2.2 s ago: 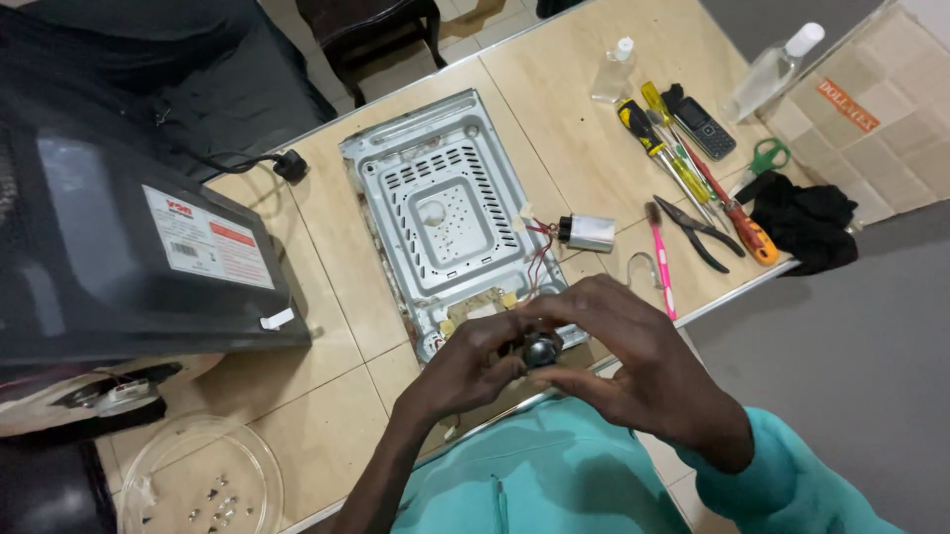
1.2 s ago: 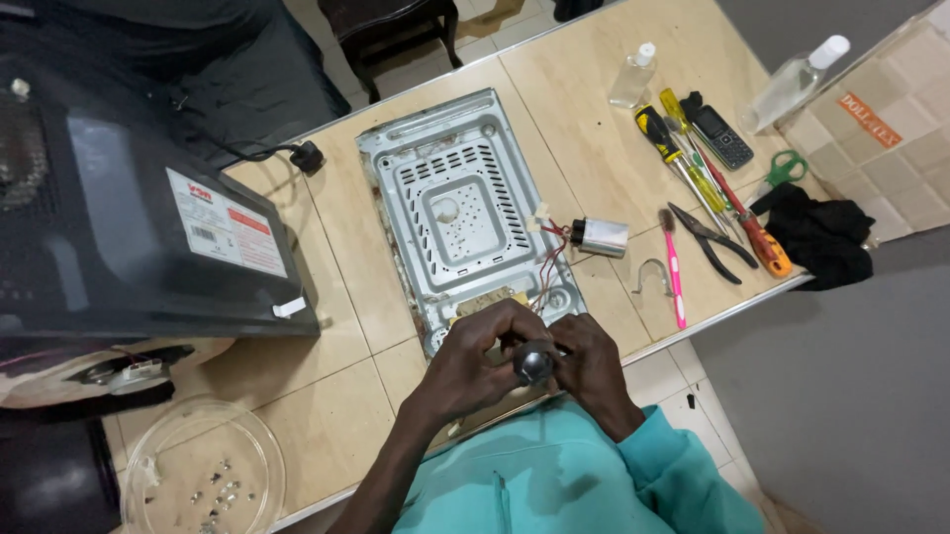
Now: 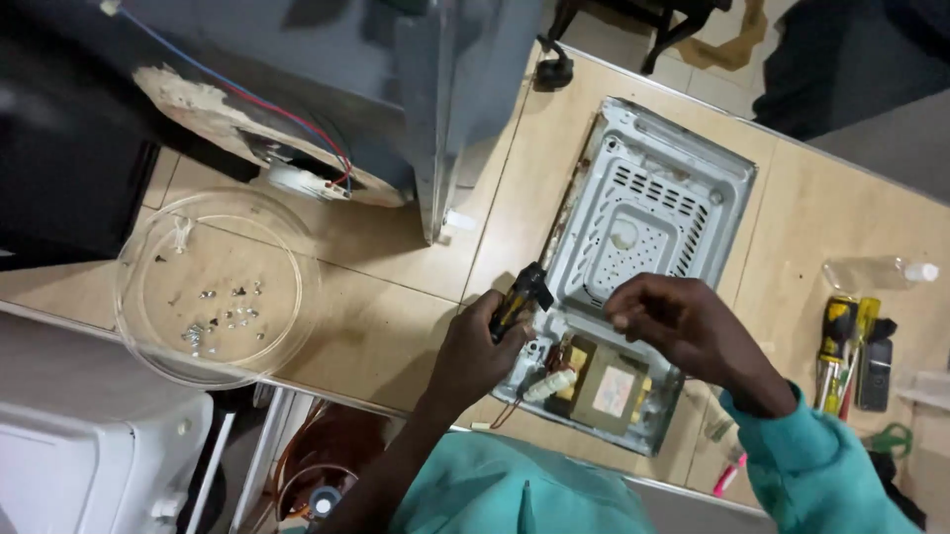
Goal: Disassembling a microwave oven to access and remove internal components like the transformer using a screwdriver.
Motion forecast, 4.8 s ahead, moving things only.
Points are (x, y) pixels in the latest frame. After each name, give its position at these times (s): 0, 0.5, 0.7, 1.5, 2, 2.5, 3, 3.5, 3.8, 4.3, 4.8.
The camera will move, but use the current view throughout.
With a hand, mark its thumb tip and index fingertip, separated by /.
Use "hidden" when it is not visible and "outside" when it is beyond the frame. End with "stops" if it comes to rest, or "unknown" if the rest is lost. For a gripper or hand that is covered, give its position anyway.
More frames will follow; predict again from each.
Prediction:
black and yellow screwdriver: (509, 311) (493, 280) (494, 270) (489, 287) (537, 300) (537, 310) (539, 307) (543, 308) (542, 307) stops
left hand: (524, 326)/(510, 328) (512, 290)/(497, 295) (511, 279)/(499, 285) (512, 291)/(497, 298) (552, 310)/(540, 310) (548, 329)/(541, 320) (549, 339)/(532, 319) (551, 342)/(526, 309) stops
right hand: (612, 320)/(606, 318) (628, 265)/(622, 260) (609, 225)/(606, 215) (586, 278)/(581, 276) (568, 325)/(570, 326) (557, 333)/(556, 330) (553, 339)/(552, 332) (556, 332)/(556, 330) (557, 338)/(553, 330) (559, 340)/(553, 333) (560, 339)/(560, 334)

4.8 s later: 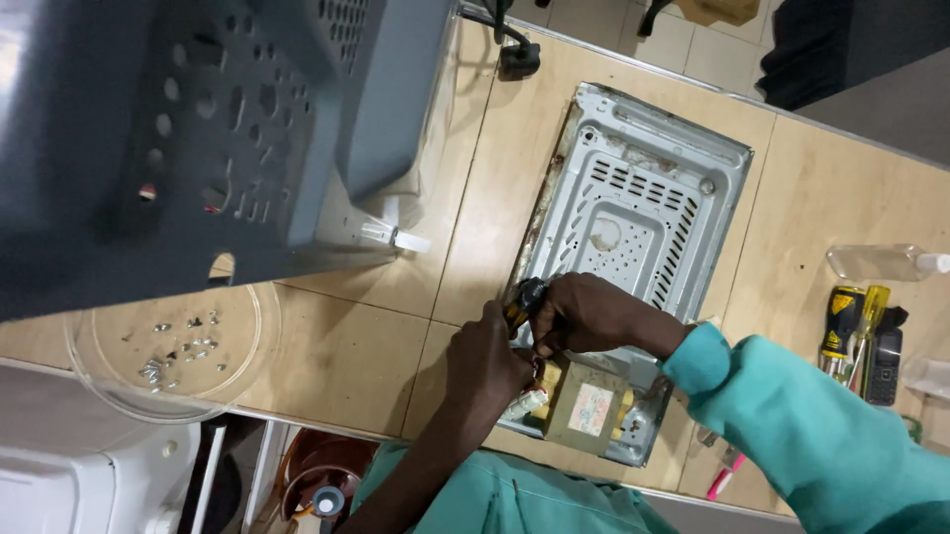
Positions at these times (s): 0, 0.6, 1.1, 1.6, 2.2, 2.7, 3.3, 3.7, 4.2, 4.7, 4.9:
black and yellow screwdriver: (517, 311) (516, 314) (517, 311) (517, 310) (605, 306) (749, 357) (767, 430) (716, 434) (673, 424) (671, 426) (670, 434)
left hand: (527, 354)/(501, 325) (522, 352)/(500, 326) (527, 352)/(501, 326) (530, 354)/(501, 323) (528, 359)/(517, 326) (525, 360)/(548, 357) (531, 350)/(542, 352) (543, 348)/(532, 340) (536, 341)/(548, 344) (528, 353)/(552, 358) (525, 355)/(553, 358)
right hand: (536, 356)/(537, 350) (541, 356)/(544, 348) (542, 342)/(543, 332) (556, 337)/(546, 302) (646, 294)/(643, 275) (861, 384)/(842, 352) (839, 463)/(850, 415) (733, 446)/(739, 390) (679, 435)/(689, 381) (668, 442)/(676, 385) (677, 456)/(676, 384)

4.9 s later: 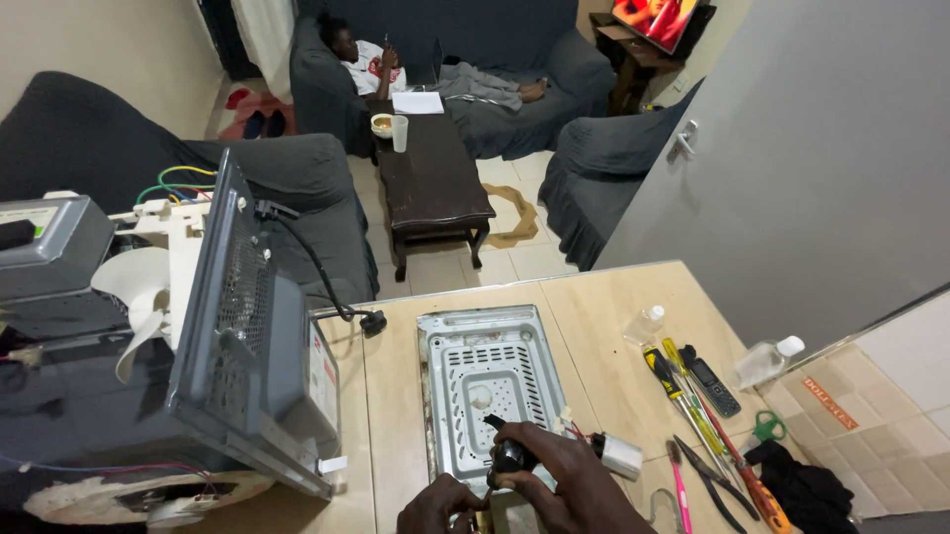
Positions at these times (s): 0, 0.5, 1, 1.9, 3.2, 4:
black and yellow screwdriver: (502, 467) (481, 472) (486, 471) (480, 455) (463, 466) (472, 481)
left hand: (462, 519)/(483, 508) (468, 519)/(480, 503) (465, 512)/(475, 502) (466, 509)/(474, 497) (459, 516)/(468, 495) (483, 514)/(479, 510)
right hand: (501, 471)/(497, 441) (475, 484)/(467, 453) (501, 471)/(495, 437) (497, 460)/(492, 436) (447, 472)/(440, 441) (467, 476)/(448, 459)

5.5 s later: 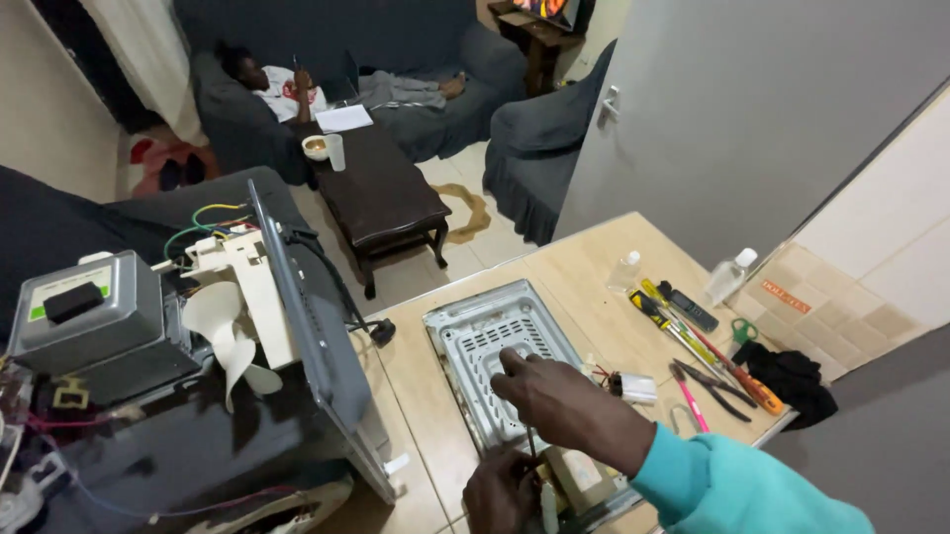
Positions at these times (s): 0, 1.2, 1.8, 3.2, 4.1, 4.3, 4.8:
left hand: (533, 473)/(540, 458) (525, 478)/(522, 459) (513, 478)/(513, 479) (523, 478)/(528, 455) (538, 477)/(542, 451) (536, 466)/(541, 455) (534, 468)/(539, 457)
right hand: (531, 395)/(519, 400) (529, 430)/(559, 413) (635, 407)/(631, 390) (549, 413)/(554, 413) (549, 390)/(544, 405) (546, 414)/(538, 416) (557, 413)/(549, 411)

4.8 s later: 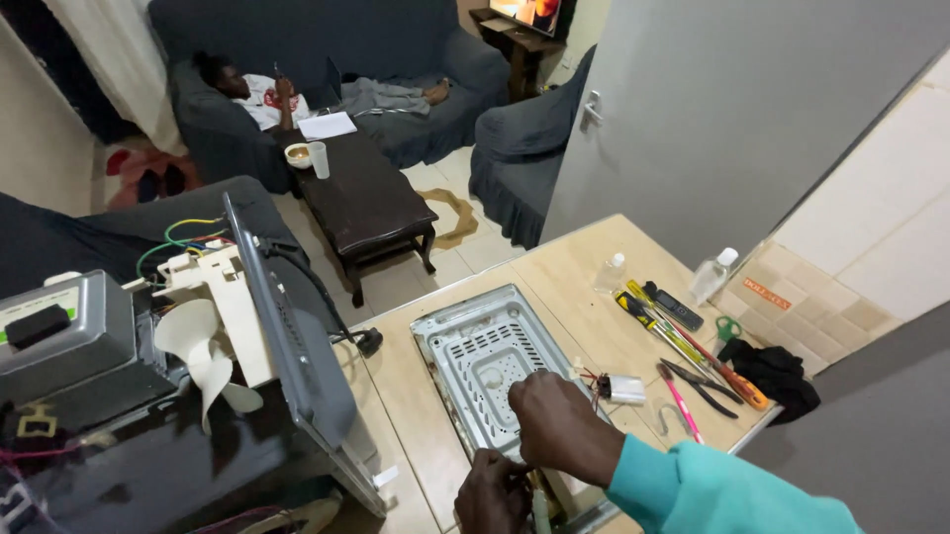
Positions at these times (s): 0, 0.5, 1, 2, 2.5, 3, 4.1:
black and yellow screwdriver: hidden hidden hidden (509, 451) (542, 438) (555, 436) (531, 426)
left hand: (524, 483)/(528, 471) (523, 476)/(523, 467) (523, 484)/(523, 469) (501, 489)/(500, 468) (510, 503)/(500, 480) stops
right hand: (544, 427)/(537, 426) (510, 452)/(508, 457) (512, 437)/(513, 434) (539, 437)/(512, 434) (531, 433)/(557, 439) (553, 428)/(564, 433) (598, 441)/(534, 411)

